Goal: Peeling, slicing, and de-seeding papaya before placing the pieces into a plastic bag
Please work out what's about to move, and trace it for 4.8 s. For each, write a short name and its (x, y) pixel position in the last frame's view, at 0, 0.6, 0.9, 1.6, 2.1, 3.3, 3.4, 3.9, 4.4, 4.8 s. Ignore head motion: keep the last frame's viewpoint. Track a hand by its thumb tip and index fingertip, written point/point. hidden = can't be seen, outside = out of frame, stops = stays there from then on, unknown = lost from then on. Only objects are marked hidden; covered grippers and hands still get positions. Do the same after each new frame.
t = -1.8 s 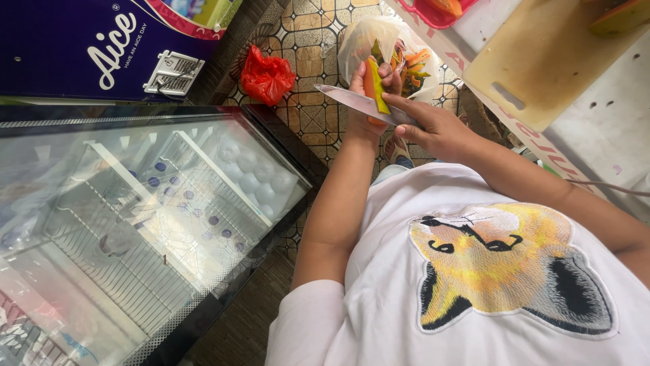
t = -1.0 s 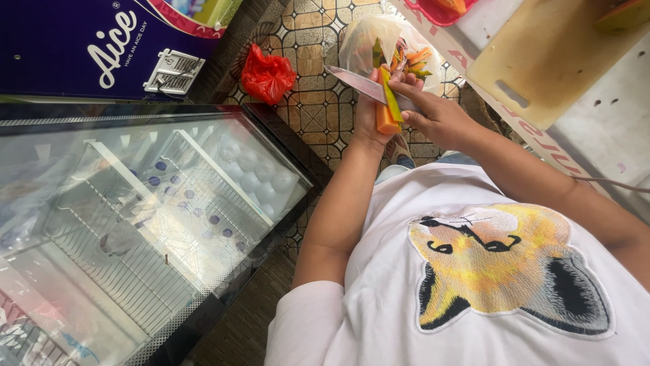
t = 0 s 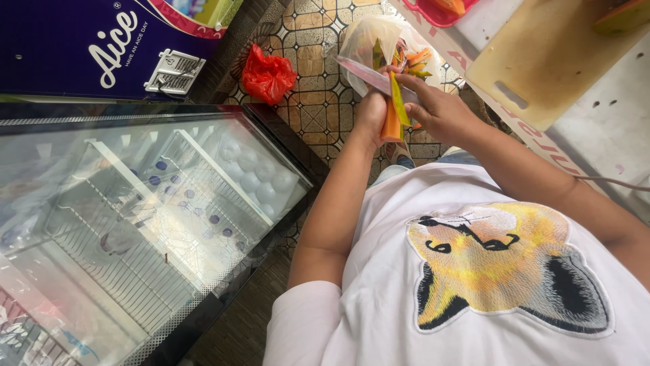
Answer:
kitchen knife with black handle: (386, 85) (404, 113) (412, 109) (353, 131) (365, 146) (353, 129) (353, 128) (354, 123) (359, 114) (359, 111)
papaya wedge: (392, 114) (377, 141) (360, 159) (352, 140) (354, 119) (353, 117) (353, 118) (358, 125) (365, 129) (367, 129)
left hand: (386, 73)/(397, 72) (368, 117)/(378, 115) (353, 133)/(359, 136) (340, 117)/(348, 114) (342, 96)/(350, 94) (338, 88)/(345, 82) (338, 89)/(346, 82) (340, 93)/(351, 88) (347, 97)/(360, 93) (351, 100)/(365, 96)
right hand: (405, 102)/(396, 77) (403, 108)/(396, 107) (402, 98)/(404, 109) (369, 136)/(356, 122) (380, 152)/(361, 125) (369, 138)/(354, 104) (367, 139)/(354, 105) (371, 132)/(359, 102) (378, 125)/(369, 104) (378, 121)/(367, 103)

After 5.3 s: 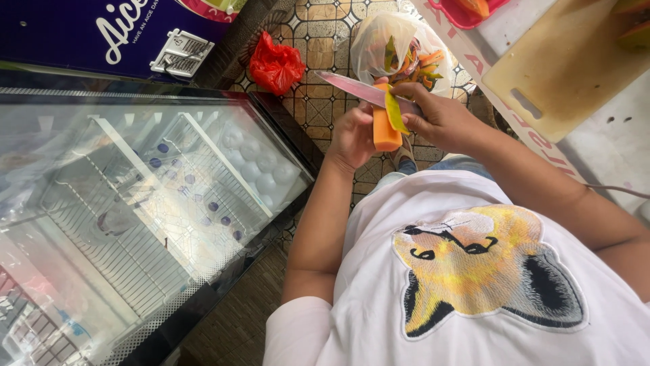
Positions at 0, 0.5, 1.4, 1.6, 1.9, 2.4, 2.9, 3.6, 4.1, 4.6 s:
kitchen knife with black handle: (382, 98) (383, 103) (406, 97) (414, 103) (421, 89) (429, 84) (608, 100) outside outside outside
papaya wedge: (386, 119) (383, 124) (378, 137) (356, 158) (336, 183) (360, 151) (593, 32) (569, 43) stops
papaya wedge: hidden hidden hidden outside outside outside outside (649, 35) (631, 33) (602, 55)
left hand: (370, 120)/(382, 82) (395, 127)/(387, 81) (383, 147)/(389, 102) (364, 166)/(366, 125) (344, 188)/(339, 154) (369, 156)/(359, 129) (553, 50)/(586, 19) outside (647, 46)/(643, 19) (606, 51)/(596, 26)
right hand: (401, 112)/(394, 89) (402, 119)/(394, 83) (411, 96)/(405, 101) (410, 92)/(410, 99) (412, 71)/(412, 89) (424, 80)/(418, 89) (614, 119)/(600, 110) outside outside outside

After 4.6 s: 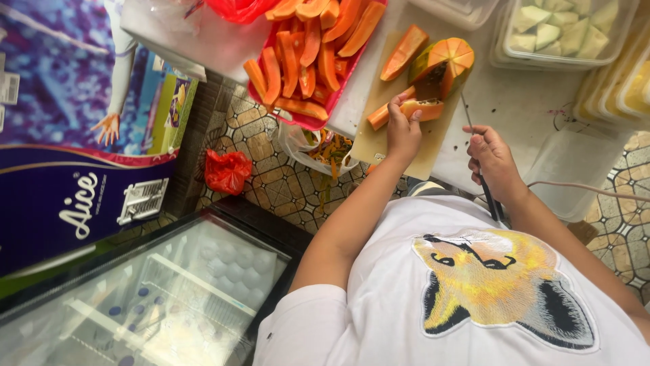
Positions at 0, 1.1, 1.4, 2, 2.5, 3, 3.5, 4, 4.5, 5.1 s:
kitchen knife with black handle: (474, 142) (307, 219) (304, 226) (301, 216) (300, 192) (294, 171) (324, 153) (334, 147) (297, 205) (288, 214)
papaya wedge: (421, 109) (320, 168) (317, 172) (314, 180) (317, 191) (306, 192) (308, 179) (316, 165) (293, 176) (301, 168)
left hand: (417, 110)/(403, 96) (304, 160)/(310, 151) (296, 163)/(300, 155) (291, 168)/(294, 157) (297, 172)/(303, 163) (289, 175)/(301, 173) (286, 165)/(297, 158) (291, 157)/(304, 151) (274, 163)/(277, 160) (281, 163)/(288, 157)
right hand: (476, 134)/(465, 129) (318, 230)/(301, 204) (316, 234)/(297, 211) (317, 224)/(298, 203) (317, 203)/(303, 181) (305, 185)/(295, 161) (341, 157)/(310, 140) (349, 153)/(321, 134) (298, 217)/(283, 194) (304, 227)/(288, 198)

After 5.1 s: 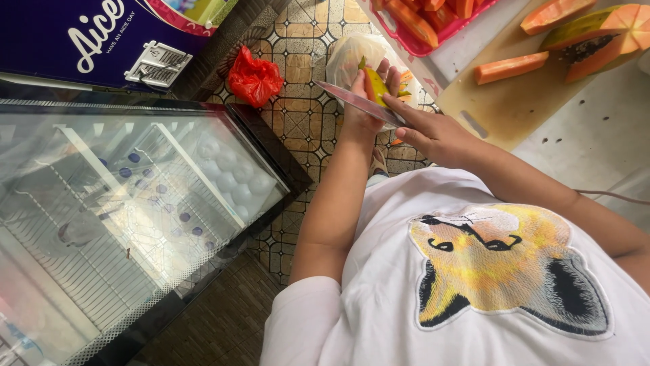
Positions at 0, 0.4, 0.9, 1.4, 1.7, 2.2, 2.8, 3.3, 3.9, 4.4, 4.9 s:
kitchen knife with black handle: (380, 112) (378, 126) (374, 124) (374, 112) (375, 103) (380, 87) (394, 64) (407, 60) (407, 53) stops
papaya wedge: (375, 87) (371, 93) (376, 95) (381, 107) (383, 110) (382, 115) (359, 126) (343, 141) (340, 145) stops
left hand: (361, 69)/(373, 66) (357, 71)/(375, 73) (362, 70)/(380, 72) (368, 74)/(388, 79) (372, 73)/(387, 74) (375, 80)/(386, 76) (349, 99)/(362, 95) (330, 118)/(339, 115) (326, 124)/(336, 121) stops
right hand: (397, 131)/(383, 97) (393, 142)/(380, 110) (388, 141)/(382, 109) (395, 131)/(384, 99) (398, 124)/(385, 88) (394, 104)/(382, 75) (396, 79)/(392, 50) (406, 76)/(389, 51) (407, 74)/(389, 54) (410, 67)/(386, 53) (408, 67)/(392, 55)

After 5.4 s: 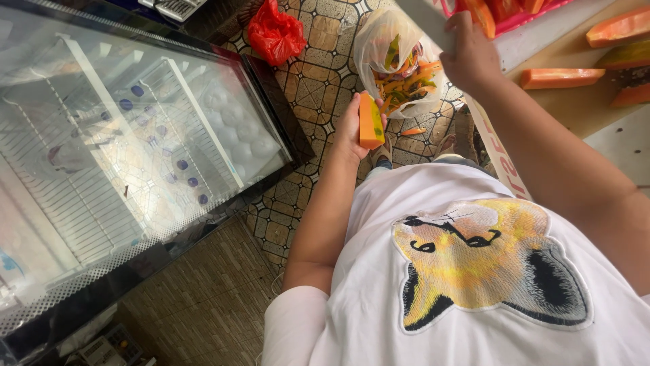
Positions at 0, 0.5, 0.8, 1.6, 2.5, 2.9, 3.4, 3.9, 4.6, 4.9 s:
kitchen knife with black handle: (445, 33) (390, 127) (391, 127) (391, 109) (401, 90) (400, 82) (417, 72) (453, 54) (458, 39) (517, 53)
papaya wedge: (371, 120) (374, 93) (376, 91) (386, 98) (397, 102) (393, 106) (387, 116) (349, 141) (337, 151) (401, 123)
left hand: (357, 94)/(368, 95) (370, 66)/(379, 70) (372, 61)/(381, 61) (378, 62)/(389, 59) (387, 111)/(404, 58) (393, 114)/(409, 59) (398, 113)/(409, 70) (357, 147)/(365, 112) (344, 154)/(349, 122) (412, 132)/(416, 91)
right hand: (448, 56)/(451, 29) (401, 140)/(388, 101) (402, 139)/(392, 96) (407, 129)/(400, 90) (418, 115)/(411, 76) (415, 109)/(411, 69) (424, 98)/(429, 60) (446, 70)/(445, 36) (458, 58)/(432, 39) (504, 79)/(528, 46)

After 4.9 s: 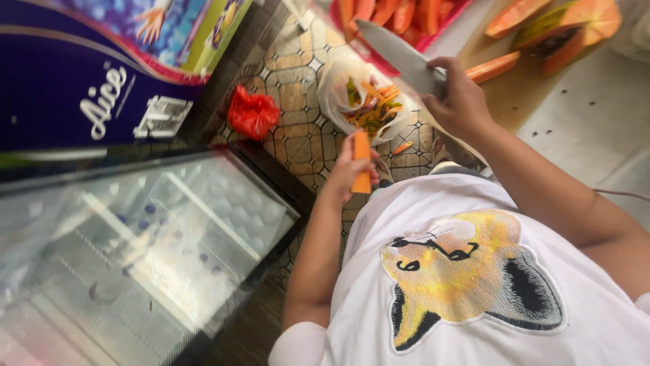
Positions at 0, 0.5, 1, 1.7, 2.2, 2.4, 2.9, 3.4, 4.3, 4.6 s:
kitchen knife with black handle: (425, 76) (625, 75) outside outside (478, 109) (420, 132) (372, 154) (359, 130) (367, 95) (381, 91)
papaya wedge: (362, 162) (481, 96) (488, 99) stops
papaya wedge: (541, 27) (541, 27) (537, 34) (523, 34) (415, 88) (388, 107) (357, 124) (358, 125) (346, 130) (340, 144)
left hand: (372, 167)/(363, 131) (485, 101)/(510, 77) (523, 56)/(546, 17) (519, 36)/(521, 23) (394, 67)/(418, 74) (382, 95)/(395, 100) (343, 107)/(349, 100) (344, 105)/(350, 93) (332, 115)/(338, 103) (329, 118)/(332, 122)
right hand: (425, 99)/(431, 67) (600, 100)/(645, 74) (628, 94)/outside (624, 93)/outside (485, 128)/(483, 87) (429, 149)/(421, 104) (386, 165)/(370, 133) (374, 145)/(361, 117) (381, 109)/(364, 90) (406, 101)/(371, 106)

